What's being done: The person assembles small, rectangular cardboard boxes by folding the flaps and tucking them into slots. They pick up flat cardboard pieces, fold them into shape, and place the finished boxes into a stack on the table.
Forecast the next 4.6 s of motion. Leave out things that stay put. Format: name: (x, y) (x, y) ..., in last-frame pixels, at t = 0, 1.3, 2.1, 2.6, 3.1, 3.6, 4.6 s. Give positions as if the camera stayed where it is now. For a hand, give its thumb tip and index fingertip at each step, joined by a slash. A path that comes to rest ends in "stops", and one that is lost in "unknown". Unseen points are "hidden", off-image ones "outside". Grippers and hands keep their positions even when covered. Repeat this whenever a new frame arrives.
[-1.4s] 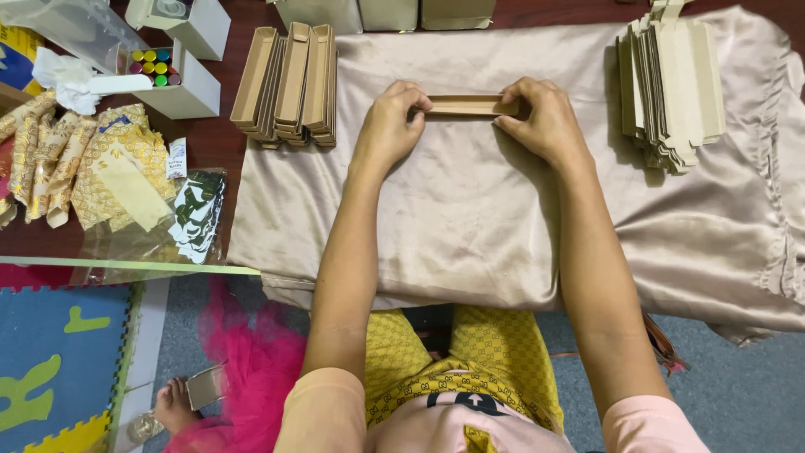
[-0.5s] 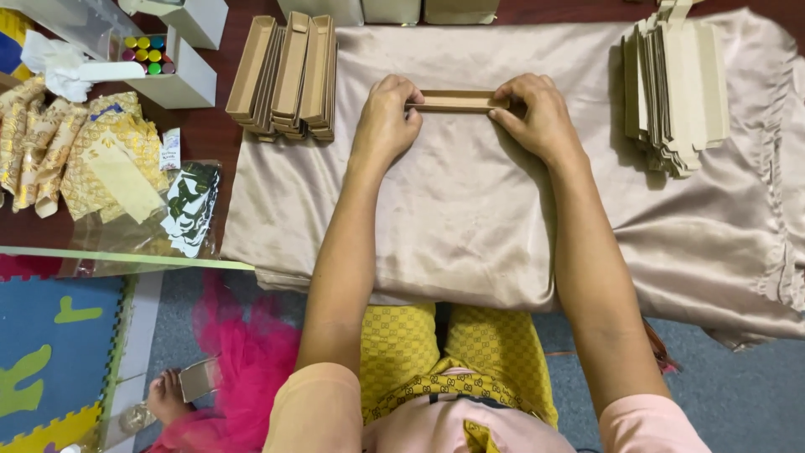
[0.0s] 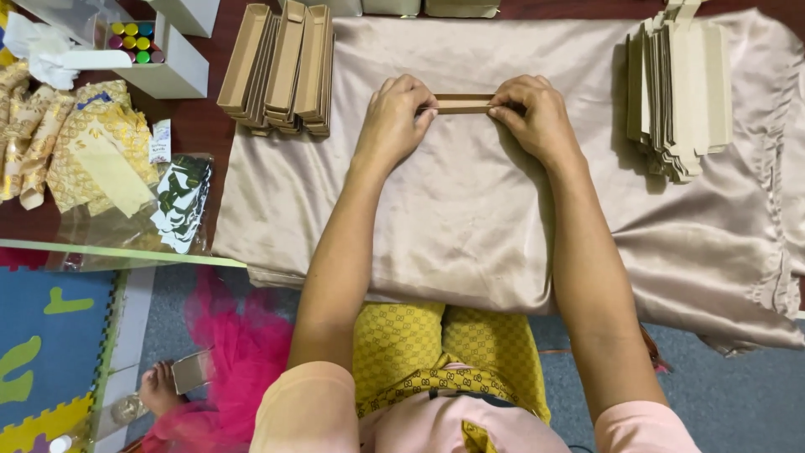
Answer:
narrow brown cardboard tray box: (462, 103) (470, 115) (461, 113) (464, 103) (465, 94) (462, 96) (430, 104)
left hand: (432, 113)/(434, 107) (467, 131)/(462, 121) (424, 99)/(424, 71) (424, 105)/(436, 98) (412, 100)/(422, 94) (411, 101)/(423, 93) (407, 86)/(400, 48)
right hand: (492, 109)/(491, 105) (468, 111)/(468, 105) (474, 133)/(460, 113) (490, 124)/(484, 110) (515, 114)/(516, 98) (510, 115)/(506, 109) (461, 156)/(466, 146)

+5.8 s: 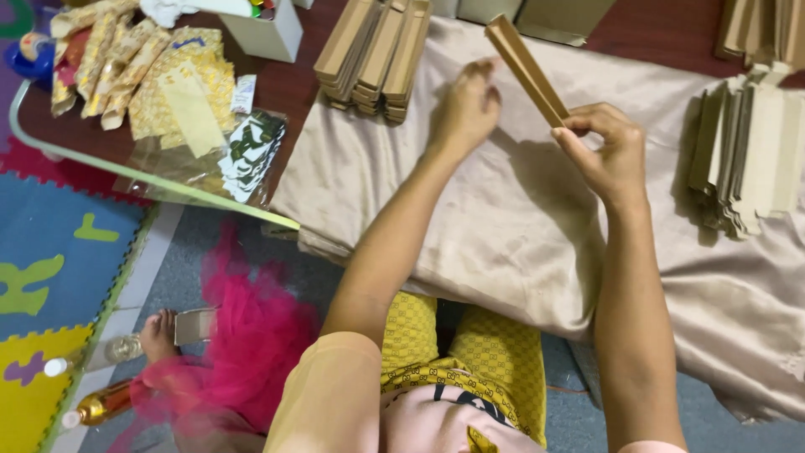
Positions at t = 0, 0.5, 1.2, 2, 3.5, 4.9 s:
narrow brown cardboard tray box: (528, 73) (488, 51) (465, 45) (435, 69) stops
flat beige cardboard box blank: (766, 148) hidden hidden hidden (793, 153) (629, 121)
left hand: (491, 93)/(499, 64) (521, 117)/(532, 109) (503, 111)/(515, 92) (537, 128)/(531, 125) (550, 143)/(559, 134) (627, 141)/(649, 118)
right hand: (553, 129)/(559, 128) (506, 116)/(521, 118) (446, 87)/(465, 89) (432, 127)/(439, 110) (792, 159)/(775, 175) (641, 127)/(640, 129)

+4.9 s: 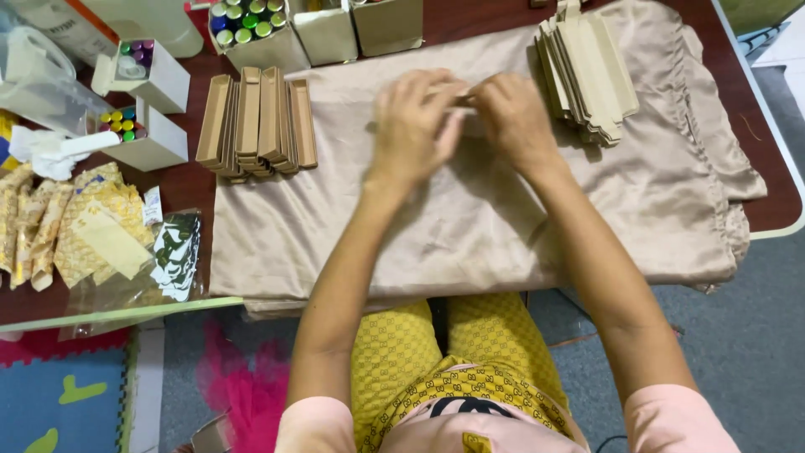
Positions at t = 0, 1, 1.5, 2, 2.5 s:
flat beige cardboard box blank: (463, 98) (428, 124) (431, 121) (429, 122) (431, 134)
left hand: (463, 116)/(467, 92) (421, 141)/(413, 143) (421, 147)/(415, 141) (419, 146)/(420, 137) (412, 146)/(417, 118)
right hand: (477, 98)/(480, 100) (439, 133)/(446, 132) (433, 143)/(435, 140) (438, 139)/(440, 134) (454, 134)/(442, 111)

